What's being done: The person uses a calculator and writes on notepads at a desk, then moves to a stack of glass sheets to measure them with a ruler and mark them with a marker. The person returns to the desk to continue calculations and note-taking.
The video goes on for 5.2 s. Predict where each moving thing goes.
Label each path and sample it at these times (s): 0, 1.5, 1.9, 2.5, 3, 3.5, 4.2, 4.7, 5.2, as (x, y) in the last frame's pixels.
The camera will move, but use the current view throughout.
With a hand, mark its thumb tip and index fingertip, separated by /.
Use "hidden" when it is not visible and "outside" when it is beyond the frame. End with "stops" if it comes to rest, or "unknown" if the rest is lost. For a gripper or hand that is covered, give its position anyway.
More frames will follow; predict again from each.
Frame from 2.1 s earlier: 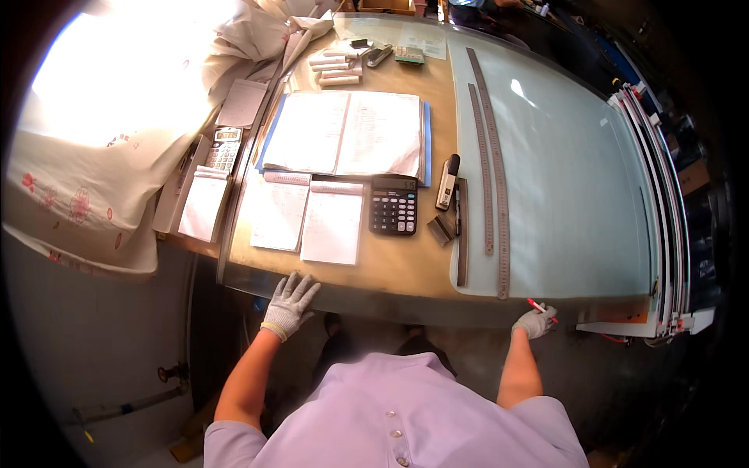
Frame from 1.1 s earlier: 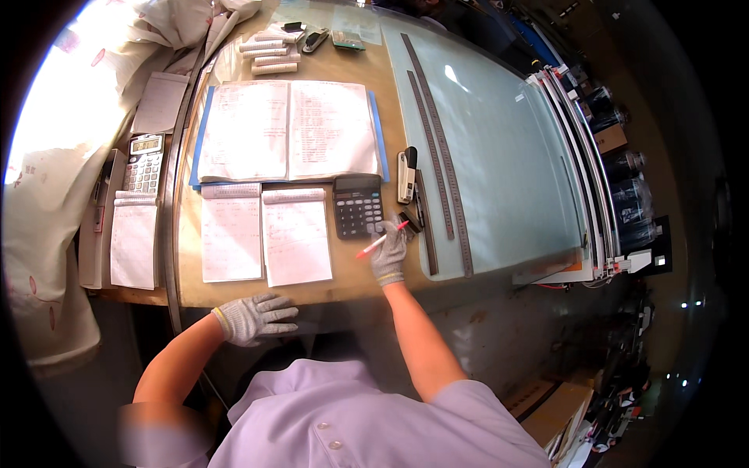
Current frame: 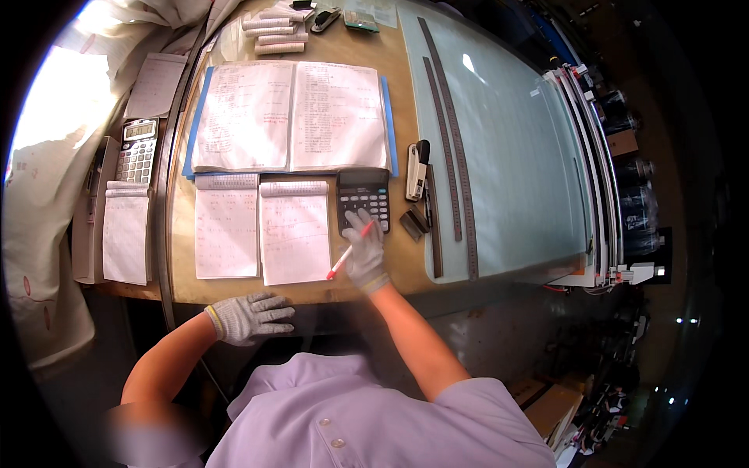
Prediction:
red and white pen: (350, 250) (357, 243) (355, 244) (371, 250) (365, 247) (374, 236) (362, 240) (372, 241) (374, 226)
right hand: (341, 247)/(346, 232) (348, 239)/(355, 225) (350, 241)/(353, 225) (364, 242)/(372, 231) (363, 241)/(366, 227) (369, 229)/(380, 213) (357, 235)/(362, 221) (367, 235)/(376, 224) (369, 220)/(380, 204)

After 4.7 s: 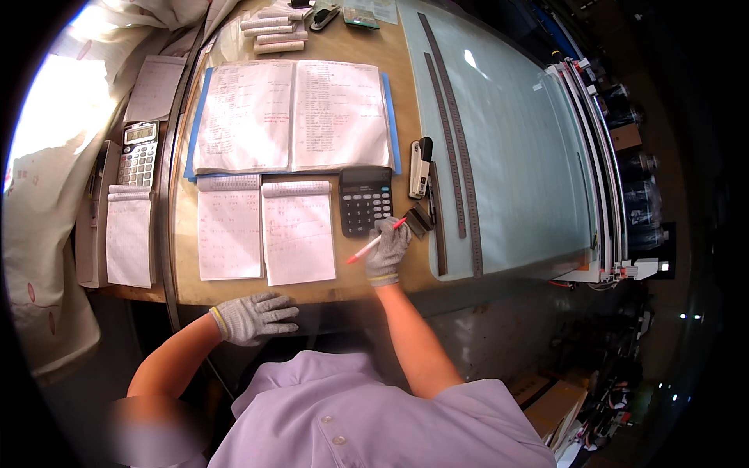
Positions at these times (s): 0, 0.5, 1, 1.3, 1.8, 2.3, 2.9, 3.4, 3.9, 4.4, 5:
red and white pen: (376, 240) (378, 224) (376, 219) (376, 219) (357, 252) (355, 255) (348, 240) (367, 239) (376, 253) (363, 243) (380, 245)
right hand: (370, 234)/(380, 223) (372, 218)/(383, 202) (373, 214)/(381, 197) (372, 214)/(379, 198) (351, 249)/(355, 235) (351, 250)/(353, 235) (340, 236)/(347, 222) (357, 235)/(367, 221) (371, 246)/(378, 233) (358, 239)/(362, 221) (374, 237)/(384, 222)

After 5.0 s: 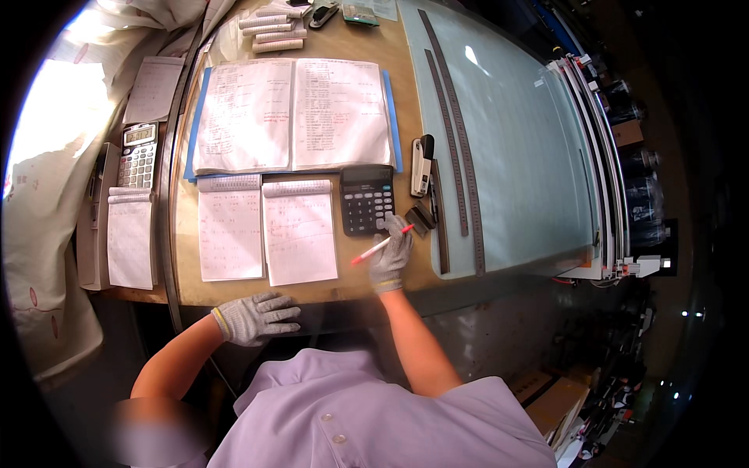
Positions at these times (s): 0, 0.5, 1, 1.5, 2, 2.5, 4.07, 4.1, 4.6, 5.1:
red and white pen: (382, 243) (378, 217) (383, 222) (391, 226) (392, 225) stops
right hand: (375, 236)/(386, 220) (374, 212)/(381, 196) (379, 216)/(387, 203) (387, 219)/(399, 210) (387, 219)/(399, 210) (388, 218)/(400, 208) (390, 213)/(401, 204) stops

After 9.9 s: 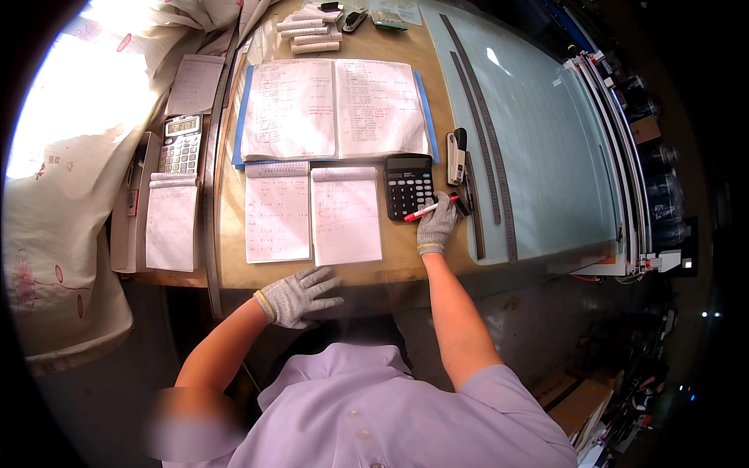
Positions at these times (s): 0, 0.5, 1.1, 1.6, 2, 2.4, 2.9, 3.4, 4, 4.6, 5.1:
red and white pen: (431, 208) (407, 251) (386, 218) (387, 219) (388, 218) (387, 219) (386, 218) (416, 212) (417, 201) stops
right hand: (428, 201)/(437, 194) (395, 223)/(398, 216) (364, 210)/(368, 212) (366, 211)/(368, 213) (367, 211)/(370, 214) (367, 211)/(369, 213) (367, 211)/(369, 210) (406, 204)/(417, 193) (410, 194)/(419, 184) stops

